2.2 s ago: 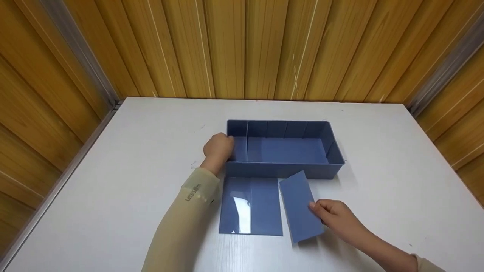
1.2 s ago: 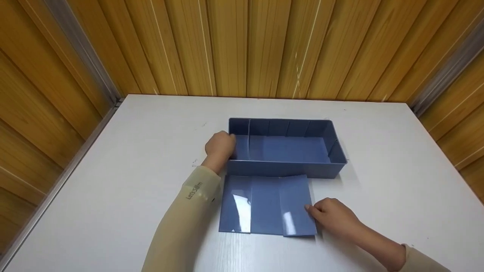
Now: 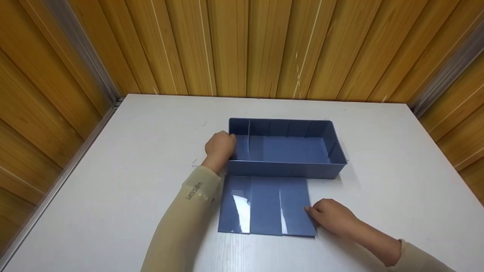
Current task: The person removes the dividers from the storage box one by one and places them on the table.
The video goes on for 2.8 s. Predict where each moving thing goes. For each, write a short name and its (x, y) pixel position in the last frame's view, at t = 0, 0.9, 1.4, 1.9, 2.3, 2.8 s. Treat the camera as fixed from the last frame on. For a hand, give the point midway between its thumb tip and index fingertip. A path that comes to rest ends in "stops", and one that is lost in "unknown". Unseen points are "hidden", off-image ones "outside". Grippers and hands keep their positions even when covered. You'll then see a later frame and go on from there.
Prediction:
right hand: (315, 220) (315, 219) (309, 196) (290, 162) (267, 152) (254, 154)

